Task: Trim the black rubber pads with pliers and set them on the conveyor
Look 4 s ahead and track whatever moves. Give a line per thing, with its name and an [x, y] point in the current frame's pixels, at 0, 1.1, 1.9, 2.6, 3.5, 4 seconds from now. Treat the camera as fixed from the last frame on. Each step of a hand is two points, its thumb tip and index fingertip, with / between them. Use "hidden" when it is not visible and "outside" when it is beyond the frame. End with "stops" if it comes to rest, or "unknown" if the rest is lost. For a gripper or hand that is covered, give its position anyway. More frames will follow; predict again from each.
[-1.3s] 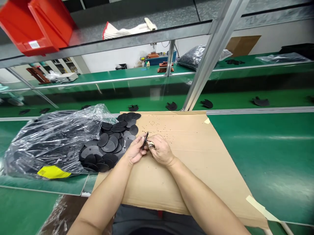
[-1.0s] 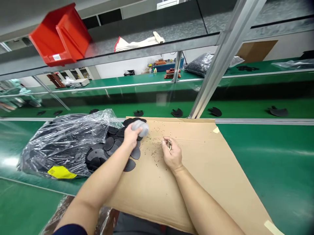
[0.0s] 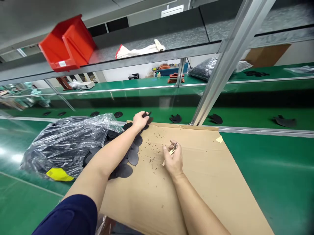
small metal pliers: [173, 149] hidden [153, 154] [154, 155] [149, 160] [147, 161]
black rubber pad: [146, 116] [139, 150] [140, 150] [141, 149] [137, 153] [139, 156]
left hand: [149, 119]/[148, 115] [141, 146]/[140, 142] [142, 148]/[142, 141] [142, 147]/[139, 142] [141, 148]/[142, 146] [143, 150]/[144, 148]

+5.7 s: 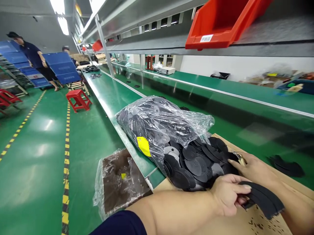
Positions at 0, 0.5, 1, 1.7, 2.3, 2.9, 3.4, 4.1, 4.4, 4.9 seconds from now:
black rubber pad: [262, 198] [264, 197] [266, 196] [268, 215] [266, 219] [270, 223] [279, 227] [260, 198] [228, 123] [210, 121]
black rubber pad: [287, 166] [287, 166] [287, 166] [287, 166] [287, 166] [287, 166] [287, 166] [287, 166] [287, 166] [262, 152]
flat black oval disc: hidden hidden outside [285, 227] [283, 232] outside hidden hidden hidden hidden

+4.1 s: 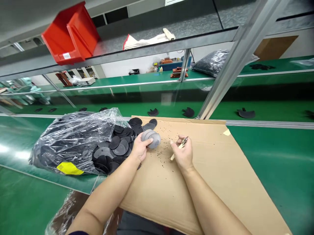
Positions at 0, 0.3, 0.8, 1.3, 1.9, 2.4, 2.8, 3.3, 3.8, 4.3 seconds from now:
small metal pliers: [181, 146] [177, 144] [179, 145] [178, 143] [167, 144] [160, 150] [158, 150] [160, 149] [164, 149] [156, 154]
black rubber pad: [151, 138] [130, 107] [123, 111] stops
black rubber pad: [153, 112] [153, 112] [156, 112] [156, 120] [142, 144] [144, 147] [144, 148] [146, 145] [147, 143] [147, 147]
left hand: [154, 138]/[149, 131] [132, 111]/[131, 105] [154, 114]/[149, 110] [153, 116]/[152, 115] [141, 136]/[143, 137] [149, 141]/[147, 137] [149, 141]/[147, 138] [150, 144]/[145, 138] [146, 138]/[146, 136] [149, 140]/[151, 140]
right hand: [170, 141]/[177, 136] [169, 140]/[174, 139] [171, 140]/[174, 140] [167, 140]/[175, 138] [163, 146]/[165, 137] [157, 152]/[158, 143] [158, 153]/[157, 144] [163, 153]/[158, 146] [163, 151]/[159, 145] [158, 157]/[154, 149]

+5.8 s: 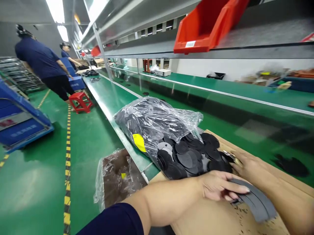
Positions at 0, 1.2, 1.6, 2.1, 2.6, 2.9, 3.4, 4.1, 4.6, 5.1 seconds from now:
small metal pliers: hidden [292, 230] outside outside outside outside outside outside outside [274, 233]
black rubber pad: [255, 199] [259, 209] [269, 216] [283, 227] [285, 229] [286, 224] [252, 170] [227, 129] stops
black rubber pad: [291, 166] [291, 166] [291, 166] [291, 166] [291, 166] [291, 166] [291, 166] [282, 157] [235, 191] [221, 186]
flat black oval disc: hidden [264, 212] [264, 217] [275, 225] hidden hidden hidden hidden hidden hidden
left hand: [252, 196]/[253, 189] [268, 220]/[256, 200] [270, 221]/[259, 203] [280, 230]/[263, 210] [268, 212]/[263, 207] [273, 212]/[259, 197] [237, 131]/[235, 121] [292, 167]/[284, 145] [260, 192]/[243, 179] [255, 191]/[239, 181]

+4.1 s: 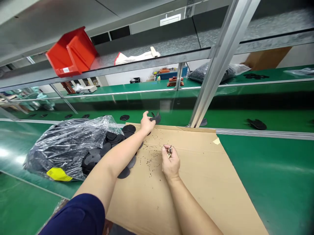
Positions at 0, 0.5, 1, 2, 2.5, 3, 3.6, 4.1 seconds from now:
small metal pliers: [169, 151] [161, 151] [148, 161] [152, 156] [140, 171] [144, 163] [144, 164] [155, 143]
black rubber pad: [156, 118] [137, 153] [133, 156] [139, 158] [141, 155] [135, 157] [136, 159] [137, 154]
left hand: [155, 122]/[150, 113] [135, 145]/[134, 143] [134, 147]/[136, 145] [141, 155]/[139, 144] [139, 149]/[140, 147] [139, 150]/[141, 148] [140, 152]/[142, 150] [138, 149]/[140, 146]
right hand: [163, 148]/[164, 147] [157, 154]/[160, 142] [145, 163]/[143, 153] [147, 160]/[146, 155] [138, 174]/[134, 165] [142, 166]/[141, 160] [148, 168]/[145, 165] [152, 145]/[151, 143]

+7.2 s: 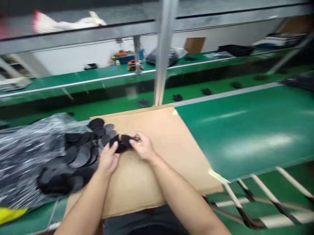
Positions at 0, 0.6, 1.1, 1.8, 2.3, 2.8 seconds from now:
small metal pliers: [137, 138] [132, 141] [132, 142] [130, 146] [131, 144] [136, 136]
black rubber pad: [117, 144] [115, 145] [118, 147] [118, 144] [117, 143] [85, 107]
left hand: [116, 141]/[117, 136] [119, 144]/[118, 140] [121, 147]/[120, 142] [117, 142]/[120, 138] [117, 142]/[117, 137] [91, 111]/[87, 103]
right hand: [129, 141]/[129, 140] [124, 142]/[127, 142] [123, 146]/[129, 147] [123, 146]/[119, 144] [125, 143]/[124, 142] [129, 135]/[133, 130]

